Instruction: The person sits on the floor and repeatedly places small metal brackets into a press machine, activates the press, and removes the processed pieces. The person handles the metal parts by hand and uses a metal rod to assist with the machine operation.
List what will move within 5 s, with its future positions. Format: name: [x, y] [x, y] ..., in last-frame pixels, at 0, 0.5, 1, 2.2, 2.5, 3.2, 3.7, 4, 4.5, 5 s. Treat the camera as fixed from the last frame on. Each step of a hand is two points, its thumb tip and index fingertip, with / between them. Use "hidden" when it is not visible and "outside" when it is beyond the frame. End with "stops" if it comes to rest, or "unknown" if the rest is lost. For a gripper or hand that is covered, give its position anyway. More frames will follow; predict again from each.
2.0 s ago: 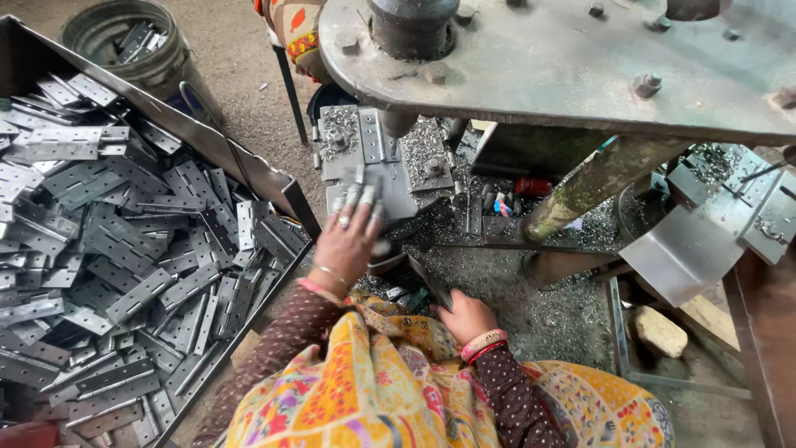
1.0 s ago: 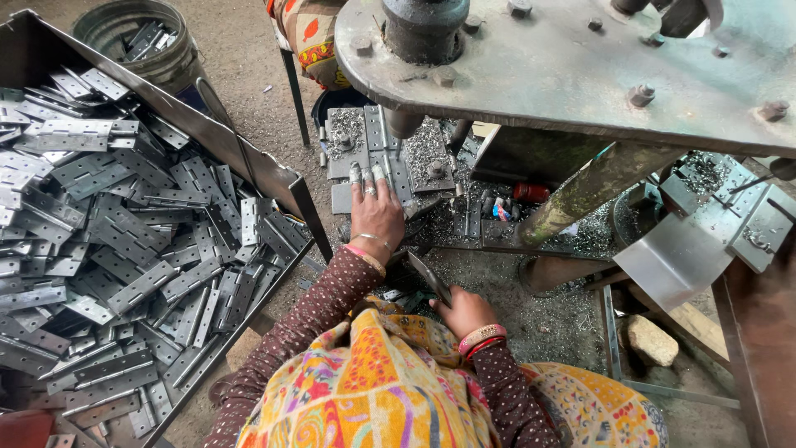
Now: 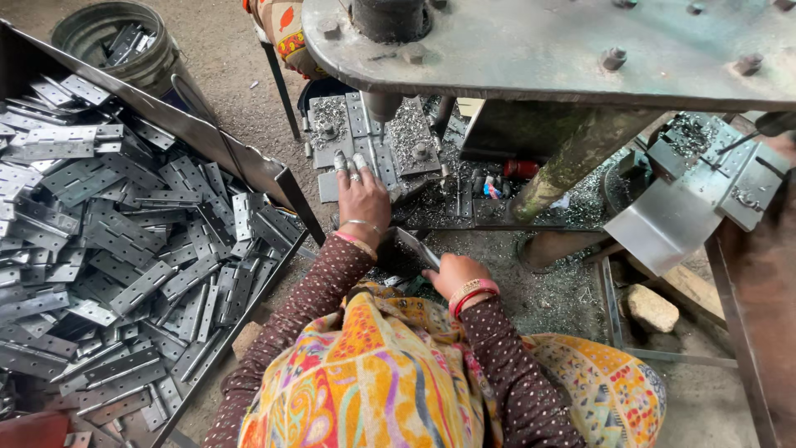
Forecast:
metal press lever handle: [420, 251] [422, 271] [424, 271] [422, 272] [425, 260] [425, 259] [424, 263] [422, 266] [422, 274] [422, 273]
steel hinge with holes: [374, 162] [375, 164] [378, 150] [369, 127] [389, 189] [349, 168] [379, 171] [379, 163] [379, 165] [377, 153]
left hand: [379, 191]/[371, 173] [381, 196]/[370, 171] [376, 189]/[372, 176] [372, 169]/[371, 164] [388, 221]/[385, 205] [360, 199]/[353, 171] [379, 197]/[374, 176] [378, 194]/[372, 170] [376, 195]/[372, 170] [376, 178]/[373, 157]
right hand: [428, 275]/[446, 273] [426, 293]/[443, 293] [426, 295]/[443, 294] [426, 293]/[444, 292] [428, 281]/[449, 275] [428, 282]/[449, 280] [429, 286]/[448, 283] [426, 289]/[442, 289] stops

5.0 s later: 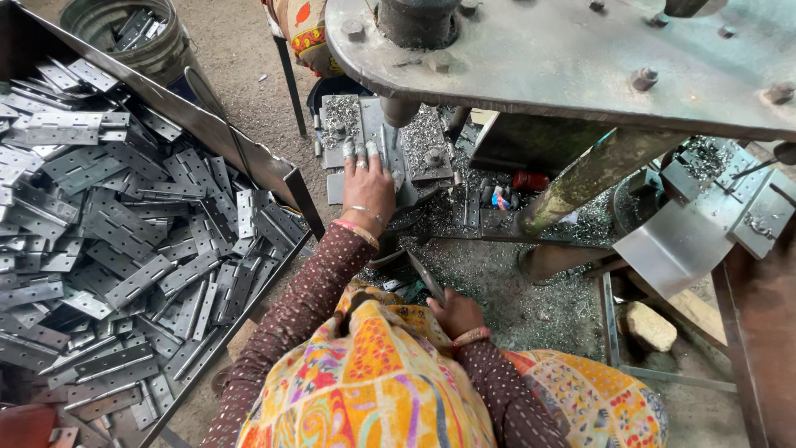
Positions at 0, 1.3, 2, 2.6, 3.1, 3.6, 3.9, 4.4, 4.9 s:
metal press lever handle: [425, 276] [419, 266] [403, 259] [422, 264] [431, 264] [434, 264] [433, 264] [436, 265] [475, 248]
steel hinge with holes: [386, 153] [374, 118] [384, 124] stops
steel hinge with holes: hidden hidden [184, 257] [314, 150] [359, 172] [362, 172] [359, 170] [355, 172] [435, 258]
left hand: [384, 179]/[382, 157] [390, 171]/[384, 159] [184, 269]/[185, 249] [304, 179]/[312, 154] [332, 196]/[339, 170] [329, 188]/[336, 156] [328, 191]/[334, 156] [339, 189]/[349, 173] [414, 277]/[423, 264]
right hand: [429, 292]/[447, 293] [430, 291]/[448, 291] [436, 283]/[456, 289] [435, 292]/[455, 291] [432, 292]/[451, 293] [433, 292]/[452, 292] [433, 293]/[453, 294] [432, 294]/[454, 294] [455, 271]/[451, 269]

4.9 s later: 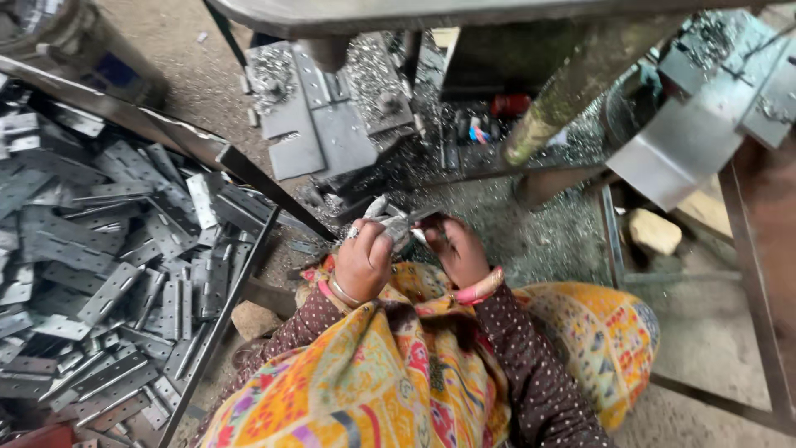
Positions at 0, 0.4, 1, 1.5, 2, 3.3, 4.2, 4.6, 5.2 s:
metal press lever handle: [423, 231] [423, 231] [423, 231] [423, 231] [393, 225] [403, 238] [401, 237] [398, 221] [400, 223]
steel hinge with holes: [400, 224] [421, 227] [416, 226] [382, 206] [325, 149] [340, 130] [327, 100] [326, 84] [326, 83]
left hand: [383, 247]/[389, 233] [401, 253]/[391, 217] [396, 240]/[398, 224] [358, 219]/[359, 201] [314, 214]/[273, 185] [340, 163]/[333, 138] [332, 138]/[328, 131] [326, 129]/[326, 124] [327, 130]/[327, 116]
right hand: [428, 232]/[425, 230] [439, 221]/[433, 220] [441, 228]/[432, 221] [432, 233]/[424, 213] [408, 241]/[421, 207] [417, 248]/[432, 243] [412, 256]/[427, 248] [413, 250]/[431, 245] [412, 249]/[430, 245]

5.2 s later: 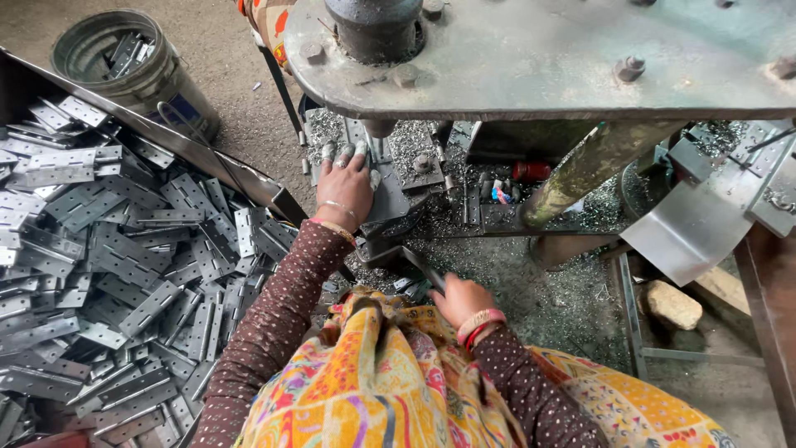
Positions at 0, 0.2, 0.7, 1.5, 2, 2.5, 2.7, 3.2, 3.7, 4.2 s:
steel hinge with holes: [369, 143] [370, 137] [368, 146] [408, 224] [364, 192] [378, 181] [378, 178] [373, 169] [370, 152] [367, 140]
left hand: [367, 182]/[367, 171] [366, 179]/[366, 174] [364, 181]/[365, 176] [407, 249]/[404, 244] [358, 217]/[351, 178] [378, 216]/[372, 196] [378, 211]/[371, 188] [373, 201]/[368, 192] [371, 184]/[368, 173] [370, 193]/[368, 186]
right hand: [432, 295]/[449, 292] [433, 299]/[449, 300] [433, 305]/[445, 300] [446, 268]/[477, 244] [441, 272]/[465, 250] [429, 296]/[449, 278] [432, 298]/[446, 293] [433, 302]/[449, 300] [433, 300]/[451, 295] [433, 296]/[453, 292]

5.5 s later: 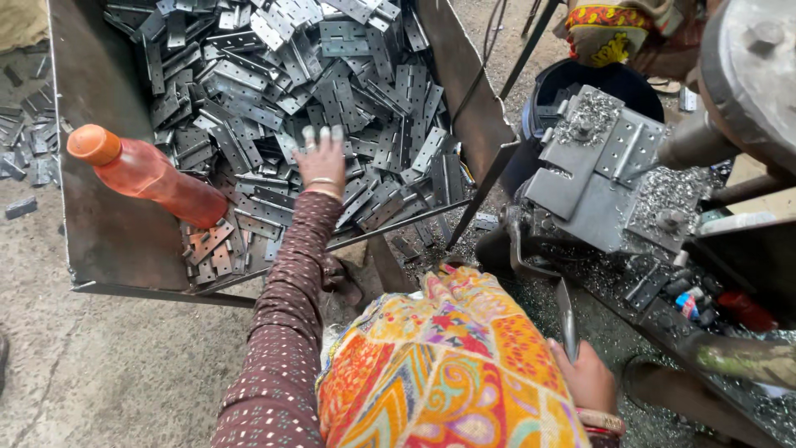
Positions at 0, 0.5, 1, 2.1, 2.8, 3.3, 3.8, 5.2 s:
metal press lever handle: [566, 316] [570, 315] [568, 317] [564, 311] [561, 311] [561, 310] [550, 314] [596, 323]
steel hinge with holes: hidden [338, 149] [569, 186] [602, 196] [612, 180] [614, 164] [618, 162] [600, 184]
left hand: [329, 166]/[335, 123] [333, 158]/[333, 157] [546, 226]/[563, 200] [585, 228]/[591, 206] [591, 218]/[592, 198] [593, 203]/[598, 191] [583, 209]/[587, 194] [620, 229]/[632, 209]
right hand: [552, 341]/[567, 360] [554, 342]/[568, 360] [552, 340]/[569, 350] [549, 337]/[567, 354] [549, 339]/[563, 349] [546, 337]/[565, 351] [536, 336]/[554, 351] [615, 340]/[664, 345]

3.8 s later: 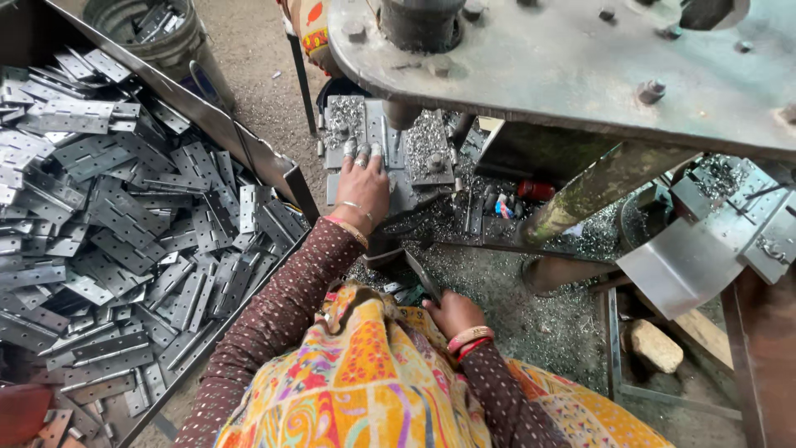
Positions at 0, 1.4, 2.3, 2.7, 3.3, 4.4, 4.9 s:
metal press lever handle: [423, 276] [429, 264] [424, 277] [424, 259] [426, 263] stops
steel hinge with holes: [384, 137] [366, 163] [387, 165] [388, 151] [386, 136] [394, 116] [394, 116]
left hand: [381, 185]/[379, 172] [399, 187]/[395, 168] [388, 200]/[382, 171] [384, 185]/[382, 170] [383, 172]/[382, 164] [310, 209]/[295, 190] [160, 218]/[94, 215]
right hand: [424, 301]/[446, 302] [448, 268]/[477, 249] [428, 298]/[444, 294] [432, 291]/[448, 287] [432, 294]/[451, 291] stops

